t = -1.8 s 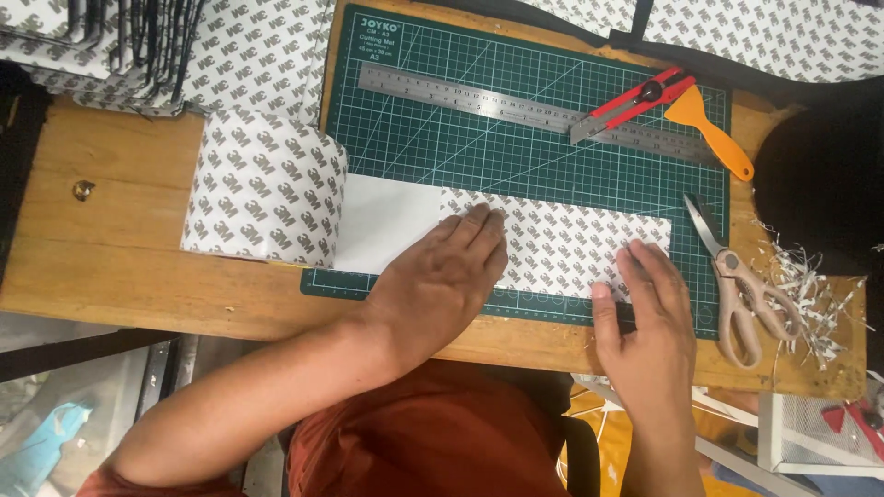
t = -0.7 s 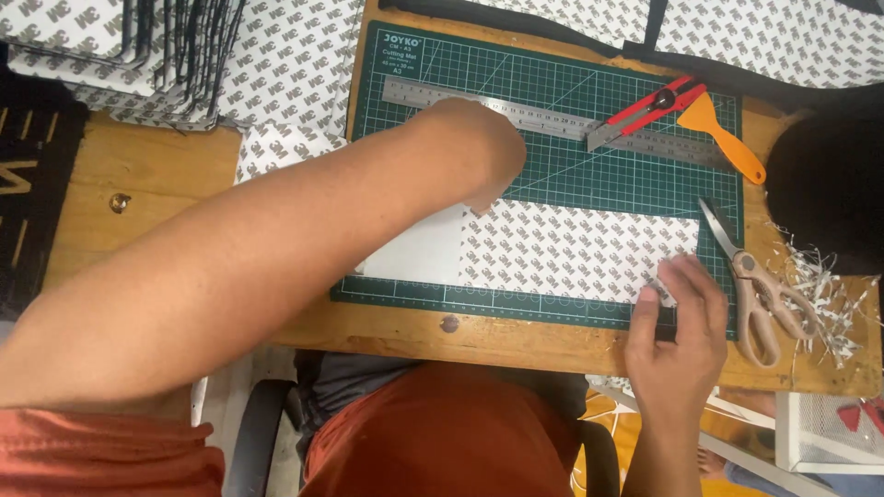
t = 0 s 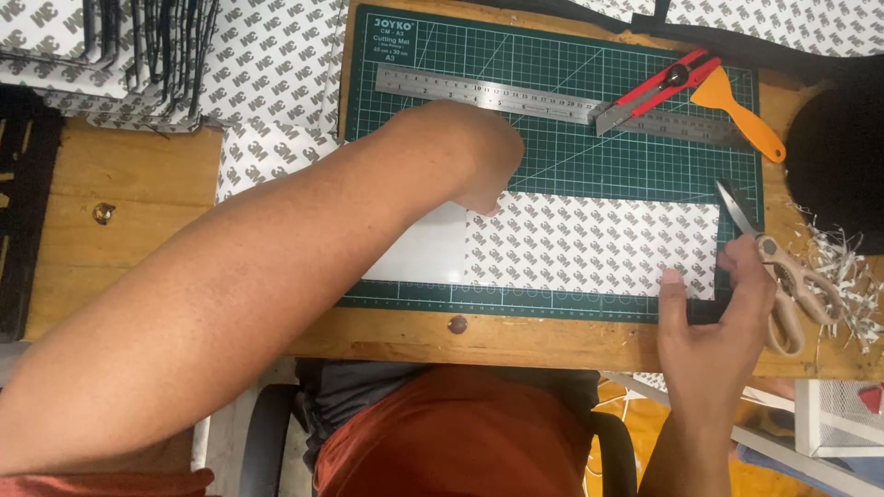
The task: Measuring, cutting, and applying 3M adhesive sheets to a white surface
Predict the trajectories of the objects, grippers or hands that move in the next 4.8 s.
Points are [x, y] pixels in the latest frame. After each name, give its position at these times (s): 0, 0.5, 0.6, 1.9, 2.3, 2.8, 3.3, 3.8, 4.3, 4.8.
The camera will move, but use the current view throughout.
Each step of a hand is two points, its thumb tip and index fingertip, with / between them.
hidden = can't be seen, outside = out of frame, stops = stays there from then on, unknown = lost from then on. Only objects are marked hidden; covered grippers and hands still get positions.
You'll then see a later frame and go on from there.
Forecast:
rectangular 3M-printed panel: [591, 246] [636, 242] [641, 241] [581, 225] [581, 224] [581, 227] [575, 226] [574, 225] stops
beige-handled scissors: [769, 254] hidden hidden [779, 259] [867, 259] [614, 380] [537, 399] [479, 357] [469, 345] [468, 325]
left hand: [489, 217]/[472, 183] [505, 207]/[475, 186] [505, 204]/[479, 190] [503, 184]/[487, 187] [506, 186]/[478, 188] [501, 188]/[491, 187] [483, 169]/[479, 188] [485, 170]/[482, 183] [488, 167]/[474, 181] [491, 165]/[488, 171]
right hand: [677, 275]/[740, 238] [762, 273]/[829, 228] [767, 273]/[830, 230] [774, 280]/[813, 252] [823, 286]/[829, 271] [638, 405]/[572, 378] [523, 397]/[504, 408] [504, 445]/[462, 348] [487, 443]/[454, 345] [473, 415]/[447, 328]

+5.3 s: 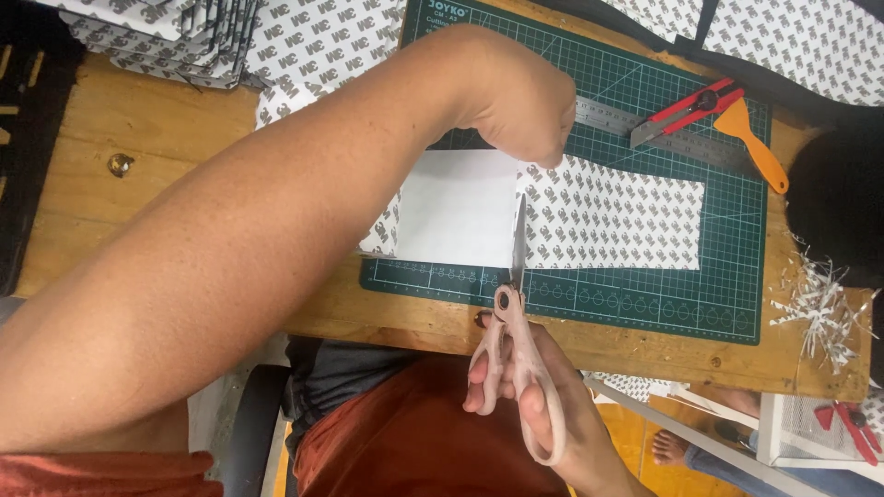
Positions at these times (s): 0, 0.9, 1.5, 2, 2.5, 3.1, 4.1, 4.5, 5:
left hand: [549, 153]/[516, 164] [542, 154]/[513, 155] [543, 153]/[515, 150] [540, 150]/[518, 146] stops
right hand: [531, 391]/[483, 320] [529, 388]/[485, 322] [522, 379]/[486, 323] [519, 367]/[485, 329] [516, 365]/[486, 338] [514, 367]/[489, 335] [512, 368]/[487, 348] [514, 369]/[490, 329] [522, 382]/[491, 320]

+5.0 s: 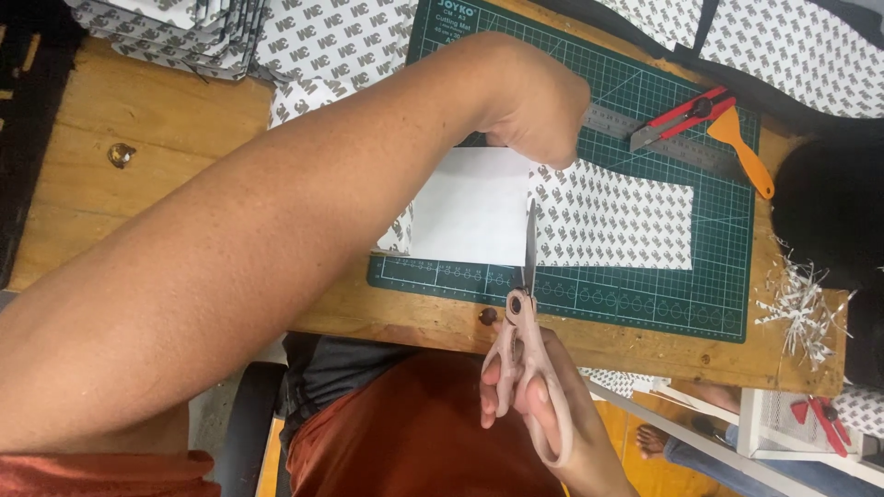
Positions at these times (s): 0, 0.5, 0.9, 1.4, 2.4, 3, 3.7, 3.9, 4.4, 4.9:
rectangular 3M-printed panel: [612, 221] [615, 218] [620, 217] [621, 212] [618, 211] [620, 210] [620, 208] [622, 204] [646, 177] [632, 176]
beige-handled scissors: [521, 308] [529, 303] [532, 273] [533, 261] [533, 260] [532, 260] [534, 258] [536, 259] [535, 262] [692, 278]
left hand: [545, 150]/[523, 151] [548, 146]/[528, 150] [557, 147]/[533, 146] [557, 149]/[537, 143] [557, 145]/[533, 152] [551, 144]/[529, 154] [553, 143]/[532, 149] [548, 141]/[532, 145] [568, 123]/[582, 148] [551, 133]/[581, 113]
right hand: [532, 380]/[497, 319] [546, 376]/[506, 304] [549, 341]/[507, 280] [541, 310]/[533, 236] [533, 309]/[513, 248] [532, 308]/[497, 274] [528, 309]/[500, 275] [530, 307]/[504, 272] [530, 327]/[508, 282] [656, 336]/[695, 295]

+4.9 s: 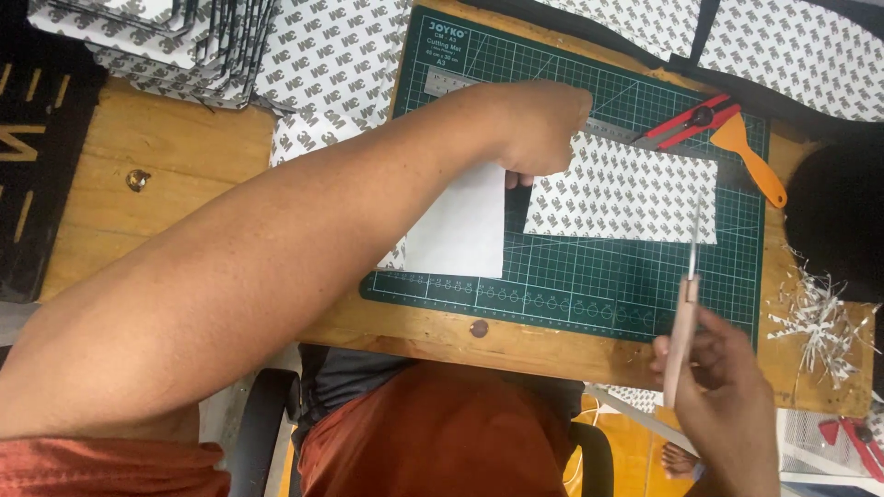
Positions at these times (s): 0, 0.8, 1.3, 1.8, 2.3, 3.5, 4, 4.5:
rectangular 3M-printed panel: [624, 191] [613, 163] [618, 165] [615, 189] [601, 199] [592, 187] [592, 187] [594, 196]
beige-handled scissors: [688, 293] [758, 265] [792, 304] stops
left hand: [537, 151]/[571, 129] [533, 108]/[555, 93] [539, 106]/[554, 92] [534, 113]/[532, 111] [520, 118]/[488, 142] outside/[435, 11] outside/[506, 5] unknown
right hand: [653, 352]/[696, 310] [743, 317]/[754, 287] [710, 218]/[782, 164] [714, 226]/[739, 180] [722, 200]/[752, 169] unknown

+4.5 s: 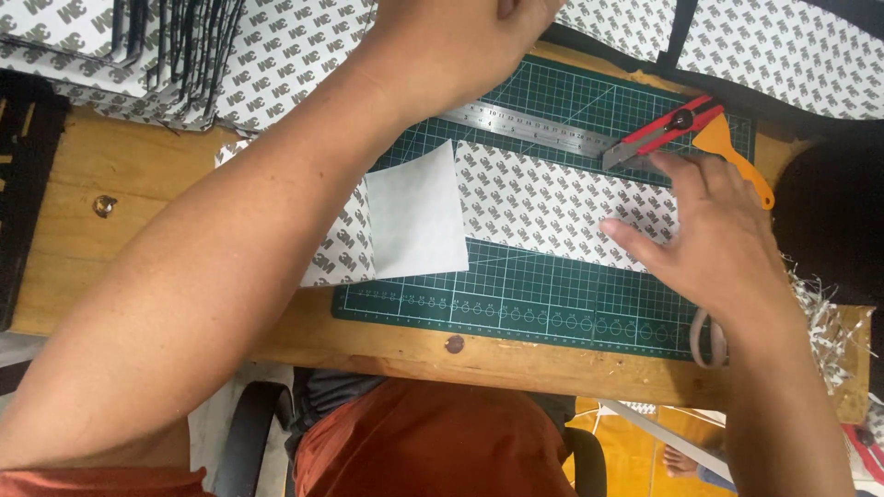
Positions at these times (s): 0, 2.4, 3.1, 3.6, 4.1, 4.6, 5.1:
roll of 3M adhesive tape: [338, 237] [313, 254] [250, 222] [239, 228] [254, 224] [249, 215] [249, 207]
right hand: [602, 226]/[650, 155] [488, 215]/[490, 229] [520, 248]/[518, 262] [583, 262]/[579, 277] [642, 263]/[636, 282] [655, 271]/[650, 287] [675, 276]/[670, 292]

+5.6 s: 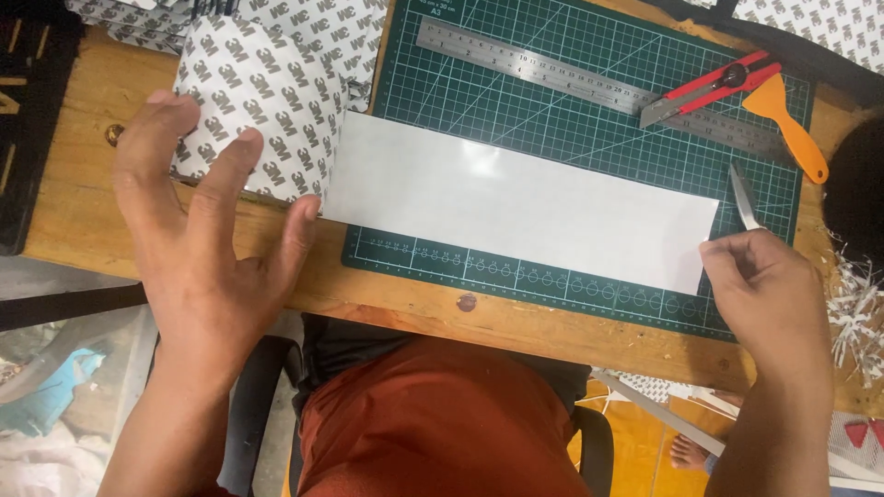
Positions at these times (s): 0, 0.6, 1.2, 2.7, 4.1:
left hand: [306, 185]/[257, 143] [310, 185]/[273, 147] [310, 181]/[274, 144] [312, 190]/[237, 136] [313, 191]/[239, 138]
right hand: [711, 250]/[704, 261] [710, 249]/[705, 258] [705, 246]/[712, 260] [735, 248]/[732, 258] [736, 250]/[745, 263]

